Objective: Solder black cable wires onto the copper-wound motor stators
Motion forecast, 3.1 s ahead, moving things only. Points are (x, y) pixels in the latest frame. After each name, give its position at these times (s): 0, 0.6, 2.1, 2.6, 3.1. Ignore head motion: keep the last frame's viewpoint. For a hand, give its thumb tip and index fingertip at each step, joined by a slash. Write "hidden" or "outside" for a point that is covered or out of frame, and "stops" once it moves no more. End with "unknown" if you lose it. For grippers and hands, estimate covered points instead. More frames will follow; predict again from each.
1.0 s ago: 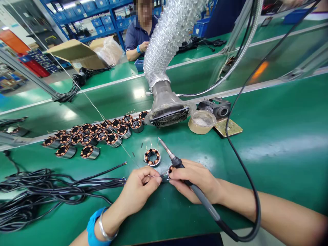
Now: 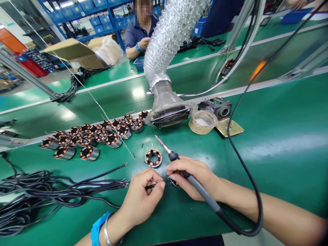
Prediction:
soldering iron: (188, 176) (191, 180) (187, 182) (184, 187) (193, 180)
copper-wound motor stator: (175, 178) (173, 177) (174, 183) (163, 197) (178, 216)
black cable: (151, 186) (114, 207) (156, 186) (120, 211) outside
left hand: (162, 182)/(161, 189) (159, 187)/(163, 186) (165, 182)/(167, 197) (166, 220)/(174, 201) (147, 167)/(154, 174)
right hand: (175, 175)/(168, 171) (178, 180)/(173, 179) (176, 183)/(167, 178) (176, 180)/(167, 181) (177, 187)/(173, 177)

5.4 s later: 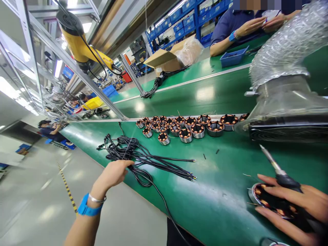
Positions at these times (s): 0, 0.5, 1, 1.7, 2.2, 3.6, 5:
soldering iron: hidden hidden hidden (305, 215) outside (317, 209) hidden
copper-wound motor stator: hidden hidden hidden (277, 202) (299, 205) (277, 195) hidden
black cable: hidden (146, 155) (151, 149) (192, 168) (219, 178) (221, 186) (218, 183)
left hand: (122, 168)/(132, 163) (145, 153)/(149, 153) (152, 150)/(149, 150) (205, 172)/(203, 170) (255, 189)/(251, 193) (247, 193)/(240, 199) (194, 112)/(194, 110)

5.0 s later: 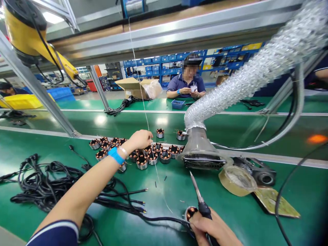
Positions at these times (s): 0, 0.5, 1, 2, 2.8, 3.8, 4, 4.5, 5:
soldering iron: hidden hidden (206, 217) (213, 242) (243, 242) (243, 240) outside outside (240, 245)
copper-wound motor stator: hidden hidden (195, 215) (196, 225) (196, 219) stops
black cable: (164, 219) (164, 219) (164, 219) (167, 214) (162, 198) (165, 200) stops
copper-wound motor stator: (160, 133) (164, 136) (155, 133) (130, 176) stops
copper-wound motor stator: (181, 135) (181, 135) (166, 132) (143, 179) stops
left hand: (152, 142)/(152, 140) (166, 140)/(170, 128) (160, 136)/(161, 131) (168, 211)/(173, 206) (176, 197)/(172, 202) (176, 198)/(173, 204) stops

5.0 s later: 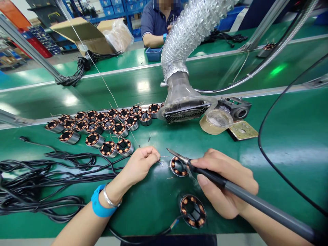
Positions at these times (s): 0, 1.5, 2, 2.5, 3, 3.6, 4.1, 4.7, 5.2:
soldering iron: (221, 182) (190, 172) (216, 173) (233, 171) (233, 181) (238, 187) (235, 177) (191, 180) (191, 180)
black cable: (151, 159) (154, 164) (156, 163) (156, 164) (156, 164) (157, 164) (157, 165) (158, 169) (157, 169)
left hand: (159, 156)/(156, 162) (164, 158)/(157, 168) (164, 157)/(159, 166) (163, 158)/(159, 167) (163, 159)/(160, 167) (164, 160)/(160, 168) (164, 159)/(160, 168) (164, 164)/(161, 176) (167, 162)/(162, 175)
right hand: (203, 174)/(194, 166) (175, 162)/(168, 159) (192, 160)/(184, 149) (207, 166)/(200, 163) (207, 174)/(198, 171) (215, 179)/(206, 170) (211, 171)/(215, 152) (177, 167)/(169, 170) (177, 169)/(170, 172)

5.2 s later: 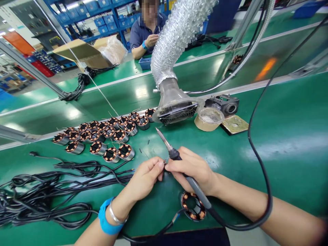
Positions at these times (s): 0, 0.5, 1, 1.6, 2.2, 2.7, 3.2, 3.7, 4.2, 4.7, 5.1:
soldering iron: (187, 175) (185, 173) (191, 168) (189, 166) (232, 171) (225, 170) (223, 187) (230, 187) (234, 187) (266, 158) (228, 173)
left hand: (165, 161)/(162, 174) (165, 159)/(158, 170) (163, 158)/(157, 168) (163, 158)/(158, 168) (164, 158)/(160, 168) (164, 159)/(159, 169) (165, 159)/(158, 169) (165, 159)/(158, 169) (164, 159)/(157, 168) (163, 158)/(157, 168) (164, 159)/(159, 167)
right hand: (174, 166)/(167, 169) (174, 168)/(168, 165) (179, 163)/(171, 159) (177, 160)/(170, 158) (210, 166)/(202, 157) (202, 166)/(196, 162) (204, 182)/(193, 175) (211, 181)/(200, 171) (212, 178)/(201, 170) (234, 145)/(234, 133) (204, 157)/(200, 154)

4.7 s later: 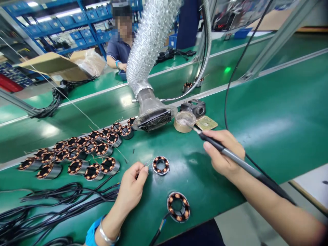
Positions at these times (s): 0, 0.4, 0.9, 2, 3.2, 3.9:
soldering iron: (225, 152) (200, 170) (167, 177) (168, 169) (165, 169) (166, 166)
left hand: (147, 166)/(143, 178) (148, 167)/(145, 176) (148, 170)/(147, 172) (147, 171)/(147, 177) (147, 169)/(149, 177) (146, 172)/(151, 179)
right hand: (203, 144)/(201, 133) (182, 159)/(177, 157) (158, 172)/(151, 175) (159, 168)/(152, 166) (155, 168)/(147, 163) (153, 170)/(146, 164)

